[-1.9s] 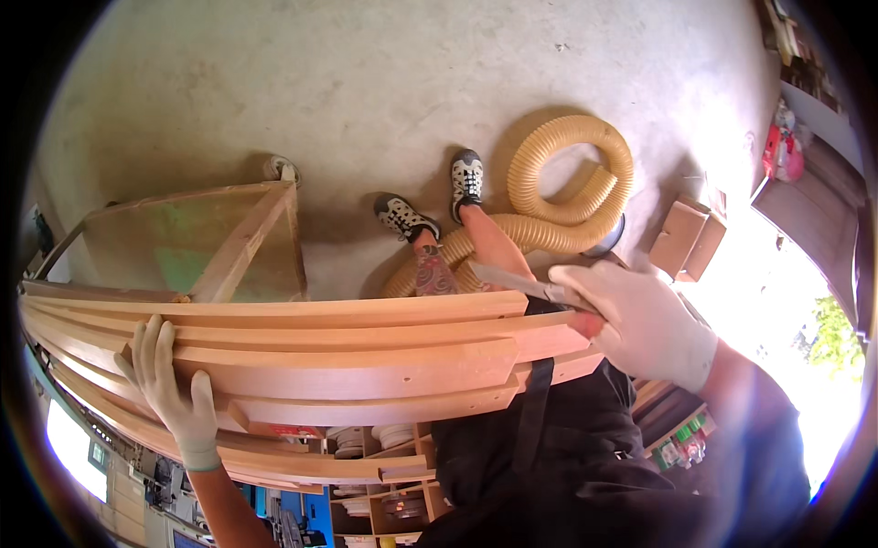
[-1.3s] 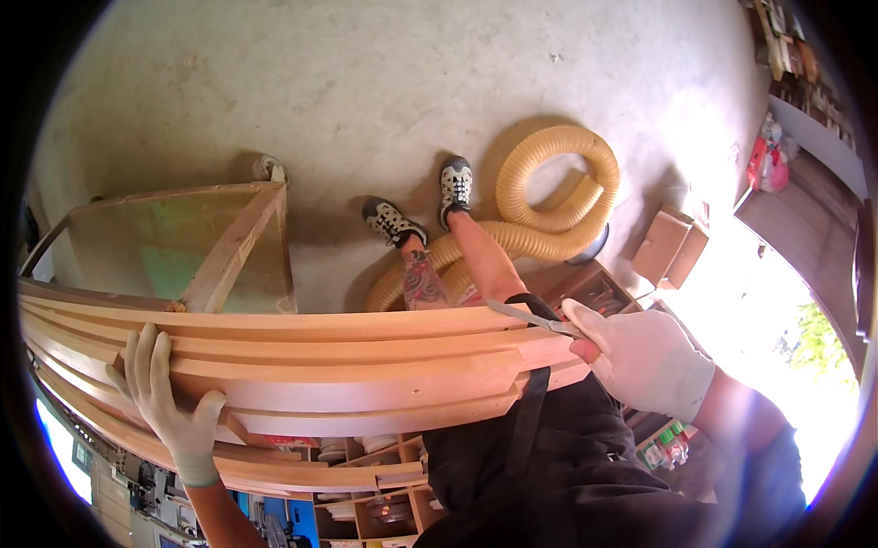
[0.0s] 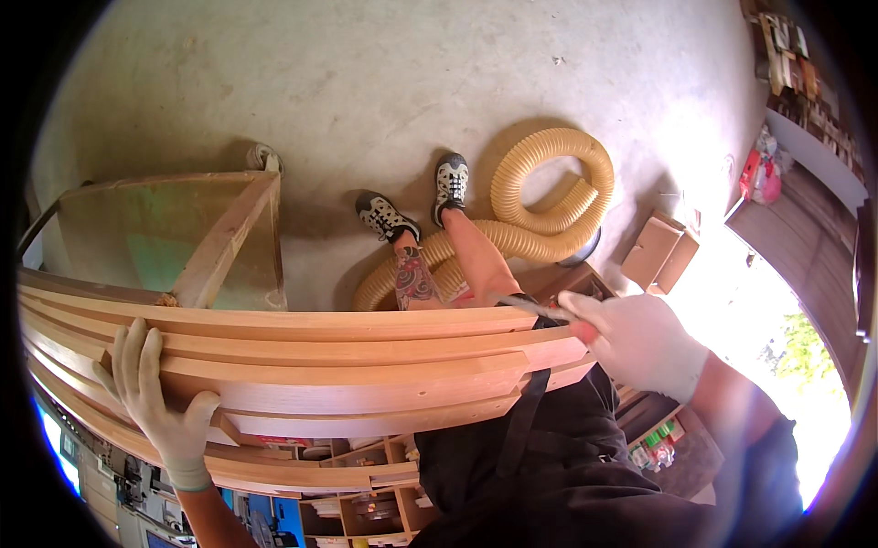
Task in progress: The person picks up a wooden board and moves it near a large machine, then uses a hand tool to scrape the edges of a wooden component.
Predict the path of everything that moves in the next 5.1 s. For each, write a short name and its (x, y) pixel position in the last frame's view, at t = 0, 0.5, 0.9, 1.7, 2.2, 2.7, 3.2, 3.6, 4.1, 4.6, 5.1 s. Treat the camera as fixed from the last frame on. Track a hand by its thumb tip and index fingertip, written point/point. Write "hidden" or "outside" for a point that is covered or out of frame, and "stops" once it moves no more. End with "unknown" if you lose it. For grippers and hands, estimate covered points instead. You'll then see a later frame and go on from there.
metal scraper with red handle: (551, 312) (594, 302) (592, 261) (477, 423) (619, 347) (600, 353) (595, 318) (593, 352) (593, 339) (592, 348) (591, 351)
curved wooden component with one hole: (336, 373) (335, 370) (328, 361) (310, 300) (381, 349) stops
curved wooden component with several holes: (350, 425) (350, 425) (350, 425) (350, 425) (371, 392) (375, 389) (375, 393) (374, 390) (374, 389) (377, 395) (378, 397)
left hand: (218, 386)/(151, 326) (209, 373)/(149, 316) (185, 368)/(150, 294) (171, 324)/(140, 250) (379, 393)/(400, 355) (362, 385)/(376, 358) (359, 389)/(371, 362) stops
right hand: (574, 325)/(570, 300) (587, 322)/(586, 293) (566, 303)/(571, 302) (490, 436)/(477, 416) (623, 371)/(622, 342) (623, 365)/(618, 347) (610, 329)/(607, 324) (615, 363)/(610, 346) (618, 349)/(611, 340) (617, 360)/(611, 343) (616, 359)/(609, 343)

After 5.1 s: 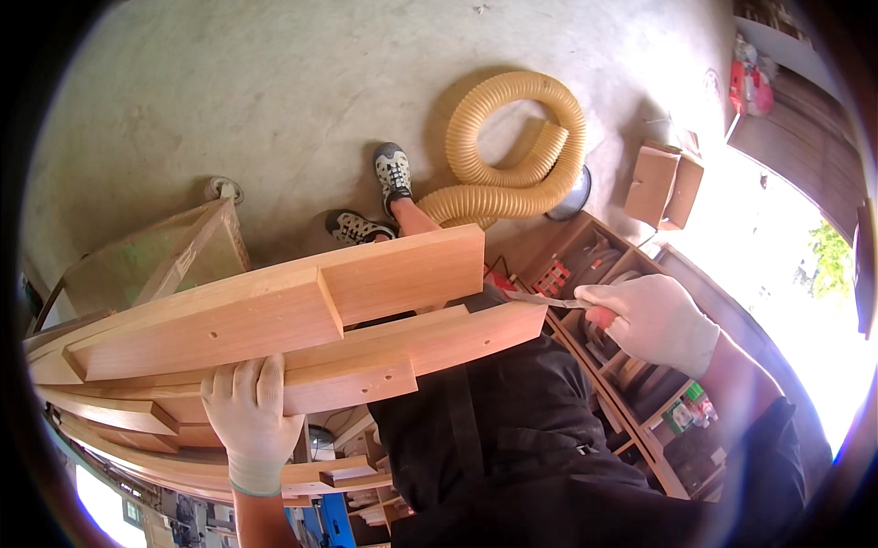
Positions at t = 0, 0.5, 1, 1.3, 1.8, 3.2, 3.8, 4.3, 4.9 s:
metal scraper with red handle: (560, 303) (571, 276) (500, 314) (498, 322) (501, 317) (488, 309) (535, 285) (566, 268) (565, 236)
curved wooden component with several holes: (285, 384) (282, 385) (292, 388) (304, 387) (309, 386) (310, 381) (285, 379) (296, 367) (272, 348)
left hand: (292, 384)/(275, 351) (286, 387)/(270, 353) (294, 396)/(283, 364) (295, 395)/(290, 364) (296, 392)/(293, 364) (296, 391)/(293, 362) outside outside (267, 391)/(250, 359)
right hand: (593, 308)/(585, 289) (590, 284)/(589, 268) (540, 323)/(534, 300) (533, 333)/(532, 310) (532, 328)/(531, 303) (523, 320)/(525, 304) (559, 281)/(548, 267) (577, 313)/(555, 290) (550, 263)/(547, 290)

